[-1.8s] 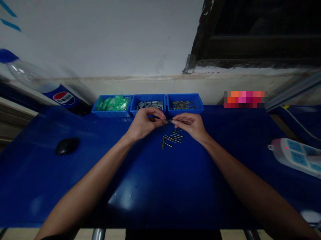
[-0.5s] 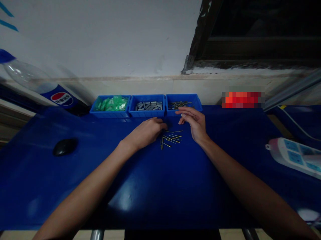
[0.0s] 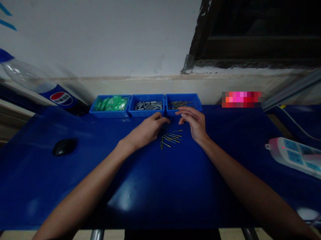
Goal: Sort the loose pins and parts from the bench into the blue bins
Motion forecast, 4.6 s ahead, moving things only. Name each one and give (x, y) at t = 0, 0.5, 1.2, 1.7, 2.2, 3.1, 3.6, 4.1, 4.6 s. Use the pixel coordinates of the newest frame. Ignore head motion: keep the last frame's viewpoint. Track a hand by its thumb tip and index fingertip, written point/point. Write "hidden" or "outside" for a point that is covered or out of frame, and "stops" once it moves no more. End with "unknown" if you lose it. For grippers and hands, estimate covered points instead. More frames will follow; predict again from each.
left hand: (162, 125)/(171, 123) (167, 122)/(172, 118) (168, 122)/(168, 122) (165, 133)/(174, 135) (162, 129)/(173, 127) (169, 120)/(164, 127) (165, 135)/(177, 141) (163, 132)/(165, 137) (164, 127)/(167, 126)
right hand: (181, 115)/(178, 109) (177, 117)/(173, 114) (171, 125)/(173, 122) (179, 114)/(178, 107) (180, 114)/(178, 110) (172, 123)/(172, 120) (178, 115)/(177, 105) stops

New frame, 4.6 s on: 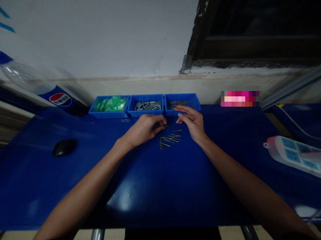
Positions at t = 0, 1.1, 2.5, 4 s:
left hand: (163, 127)/(166, 126) (166, 128)/(168, 125) (167, 123)/(166, 119) (165, 132)/(171, 136)
right hand: (178, 114)/(176, 107) (176, 116)/(175, 111) (172, 122)/(169, 118) (180, 114)/(176, 105)

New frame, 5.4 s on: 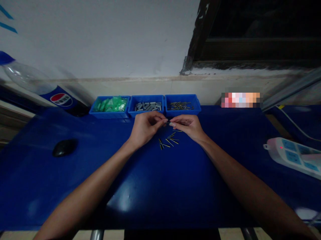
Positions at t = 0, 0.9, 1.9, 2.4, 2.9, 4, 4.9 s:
left hand: (168, 120)/(167, 121) (166, 134)/(168, 138) (167, 122)/(166, 123) (166, 133)/(169, 130) (163, 135)/(169, 139) (162, 138)/(170, 138) (163, 122)/(165, 120)
right hand: (171, 126)/(171, 122) (179, 114)/(178, 107) (173, 123)/(171, 120) (177, 117)/(176, 110) (179, 117)/(177, 107) (180, 116)/(177, 110) (169, 123)/(170, 121)

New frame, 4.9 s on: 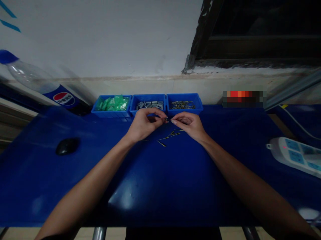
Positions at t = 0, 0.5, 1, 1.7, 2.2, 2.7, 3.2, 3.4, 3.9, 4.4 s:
thin brass pin: (161, 143) (161, 143) (161, 143) (161, 143) (161, 143) (161, 143) hidden hidden hidden (170, 122)
thin brass pin: (165, 138) (165, 138) hidden hidden (169, 123) (169, 122) hidden hidden hidden hidden
left hand: (165, 121)/(167, 118) (168, 123)/(169, 121) (165, 138)/(169, 136) (159, 138)/(163, 143) (165, 125)/(166, 122) (166, 125)/(165, 121) (165, 135)/(167, 137) (164, 132)/(165, 135) (171, 126)/(167, 126) (172, 122)/(166, 126)
right hand: (172, 122)/(173, 120) (174, 125)/(174, 122) (180, 114)/(180, 103) (181, 114)/(179, 108) (174, 122)/(172, 119) (173, 122)/(174, 120) (182, 113)/(181, 108) (181, 114)/(180, 109) (175, 121)/(172, 114) (175, 124)/(174, 120)

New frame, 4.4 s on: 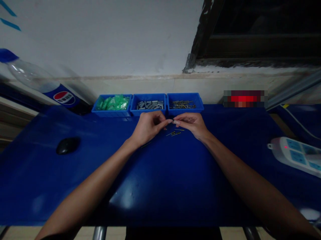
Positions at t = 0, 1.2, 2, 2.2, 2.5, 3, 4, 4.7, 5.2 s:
thin brass pin: hidden hidden hidden hidden (174, 133) (174, 133) (170, 122) (171, 120) hidden
left hand: (172, 121)/(166, 126) (153, 138)/(166, 136) (173, 120)/(168, 122) (173, 124)/(169, 123) (171, 123)/(169, 122) (166, 124)/(169, 122) (164, 124)/(169, 120) (171, 124)/(168, 118) (180, 138)/(180, 134)
right hand: (175, 124)/(174, 120) (179, 115)/(178, 110) (172, 128)/(172, 123) (173, 124)/(174, 121) (174, 124)/(173, 121) (179, 117)/(179, 115) (182, 113)/(179, 113) (175, 120)/(175, 118) (182, 113)/(180, 104)

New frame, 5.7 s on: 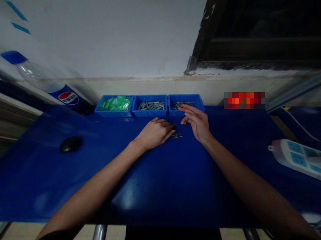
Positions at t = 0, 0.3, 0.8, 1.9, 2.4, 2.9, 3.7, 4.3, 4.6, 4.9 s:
thin brass pin: (174, 135) (174, 135) (174, 135) (174, 135) (174, 135) (172, 127) (170, 124) (172, 122) hidden hidden
thin brass pin: (179, 137) (179, 137) (179, 137) (179, 137) (179, 137) (179, 137) (179, 137) (179, 137) (179, 137) (186, 148)
thin brass pin: (177, 136) (177, 136) (177, 136) (177, 136) (177, 136) (177, 136) (177, 136) (177, 136) (177, 136) (189, 137)
left hand: (175, 132)/(174, 130) (165, 126)/(169, 126) (165, 128)/(170, 124) (172, 118)/(166, 129) (168, 135)/(170, 137) (168, 129)/(169, 132) (171, 125)/(168, 121) (172, 124)/(168, 121) (181, 143)/(188, 137) (182, 149)/(189, 149)
right hand: (185, 114)/(181, 106) (186, 114)/(180, 107) (183, 115)/(179, 110) (177, 122)/(177, 119) (183, 114)/(182, 107) (184, 113)/(181, 112) (172, 124)/(171, 121) (175, 120)/(175, 120) (187, 113)/(183, 104) (188, 112)/(183, 106)

